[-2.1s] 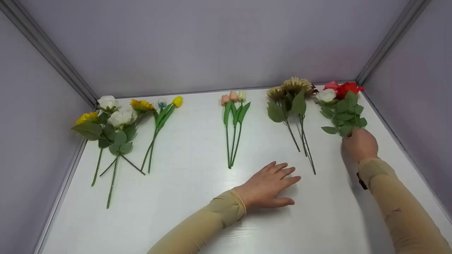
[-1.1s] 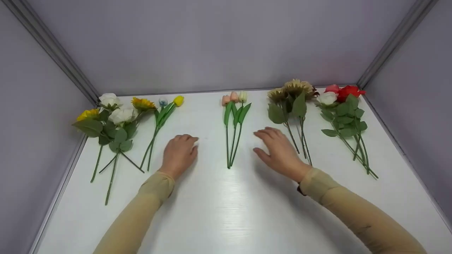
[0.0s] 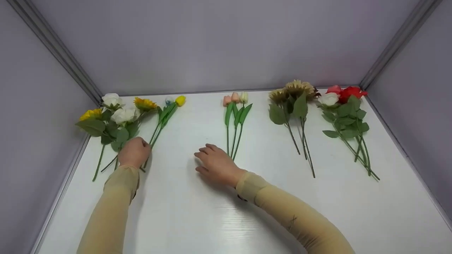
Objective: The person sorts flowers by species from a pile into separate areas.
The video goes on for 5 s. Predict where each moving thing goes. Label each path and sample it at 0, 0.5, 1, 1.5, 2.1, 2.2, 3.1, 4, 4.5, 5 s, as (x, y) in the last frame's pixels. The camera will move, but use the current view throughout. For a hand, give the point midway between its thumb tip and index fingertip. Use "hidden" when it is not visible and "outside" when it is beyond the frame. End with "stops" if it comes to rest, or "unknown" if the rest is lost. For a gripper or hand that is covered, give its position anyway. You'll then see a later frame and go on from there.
pale blue tulip: (160, 121) (167, 113) (232, 115) (252, 114) (247, 116) (246, 116) (237, 120) stops
left hand: (149, 147) (163, 139) (223, 148) (243, 163) (246, 167) (243, 167) (209, 154) (161, 142) (150, 150) (162, 150)
right hand: (197, 160) (215, 146) (232, 127) (247, 127) (246, 129) (247, 128) (240, 130) (210, 137) (185, 157) (200, 152)

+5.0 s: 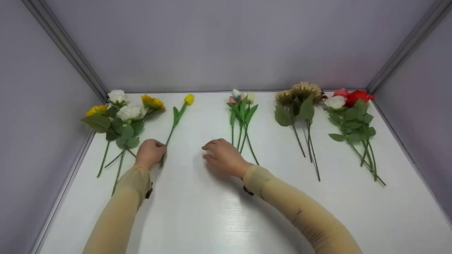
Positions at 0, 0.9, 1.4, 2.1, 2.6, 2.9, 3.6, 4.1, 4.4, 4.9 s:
yellow tulip: (174, 125) (247, 121) (262, 124) (254, 118) (248, 123) stops
left hand: (166, 148) (242, 156) (252, 167) (240, 165) (241, 165) (240, 165) (238, 165) (233, 161) (198, 149) (124, 160)
right hand: (205, 151) (247, 131) (258, 134) (253, 124) (249, 127) (250, 128) (248, 128) (252, 124) (247, 120) (185, 162)

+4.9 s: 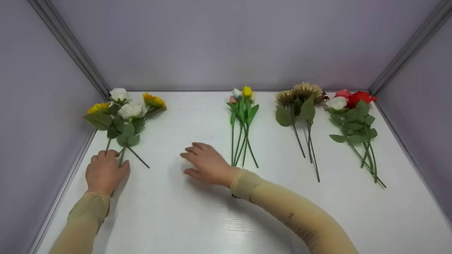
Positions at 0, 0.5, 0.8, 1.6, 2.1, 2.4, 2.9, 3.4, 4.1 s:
large white rose: (127, 138) (128, 138) (129, 137) (193, 118) (243, 116) (259, 113) (279, 108) (355, 108) (351, 122)
left hand: (125, 158) (125, 168) (129, 165) (192, 154) (241, 155) (248, 167) (269, 171) (307, 191) (313, 199)
right hand: (185, 160) (170, 173) (182, 167) (212, 137) (242, 126) (254, 124) (277, 121) (351, 119) (353, 132)

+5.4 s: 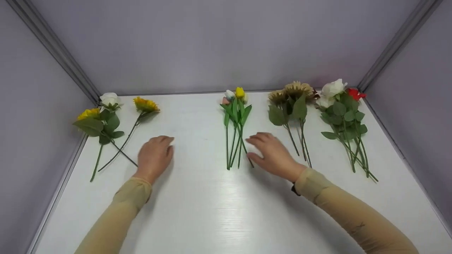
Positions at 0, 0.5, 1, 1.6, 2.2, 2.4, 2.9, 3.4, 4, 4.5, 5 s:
yellow sunflower: (133, 128) (133, 128) (134, 128) (152, 118) (235, 118) (248, 115) (260, 115) (263, 116) (291, 124) (288, 127) (289, 128)
left hand: (175, 141) (127, 150) (118, 154) (140, 147) (226, 151) (242, 150) (254, 157) (260, 159) (266, 172) (264, 177) (259, 172)
right hand: (247, 144) (187, 167) (187, 170) (201, 158) (237, 125) (246, 124) (256, 124) (259, 126) (293, 135) (295, 135) (290, 129)

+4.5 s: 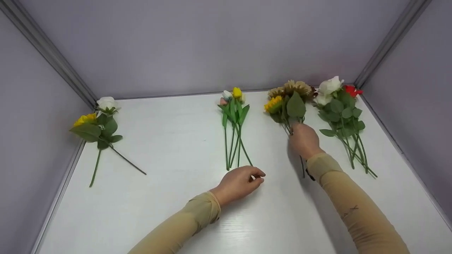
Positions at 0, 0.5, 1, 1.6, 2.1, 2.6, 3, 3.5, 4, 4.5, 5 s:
yellow sunflower with large leaves: (101, 139) (101, 139) (101, 139) (101, 139) (102, 139) (99, 139) (124, 127) (209, 120) (241, 123) (246, 119) (258, 110)
left hand: (264, 177) (259, 172) (210, 149) (127, 151) (127, 157) (125, 155) (137, 148) (210, 147) (240, 152) (242, 172) (254, 168)
right hand: (293, 134) (288, 128) (257, 130) (193, 167) (177, 174) (189, 170) (201, 157) (221, 133) (236, 128) (240, 126) (255, 123)

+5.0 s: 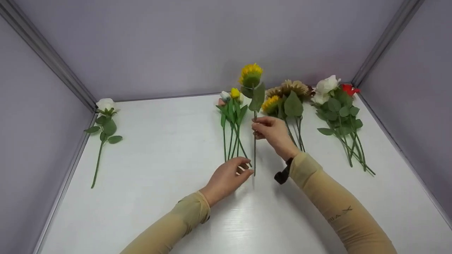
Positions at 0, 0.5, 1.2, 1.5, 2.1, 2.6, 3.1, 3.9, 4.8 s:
yellow sunflower with large leaves: (255, 109) (283, 113) (284, 118) (284, 119) (291, 111) (289, 119) stops
left hand: (252, 167) (271, 180) (269, 187) (269, 188) (270, 188) (269, 188) (268, 188) (154, 146) (107, 165)
right hand: (253, 122) (286, 122) (287, 127) (286, 126) (291, 121) (290, 128) (289, 126) (217, 159) (187, 171)

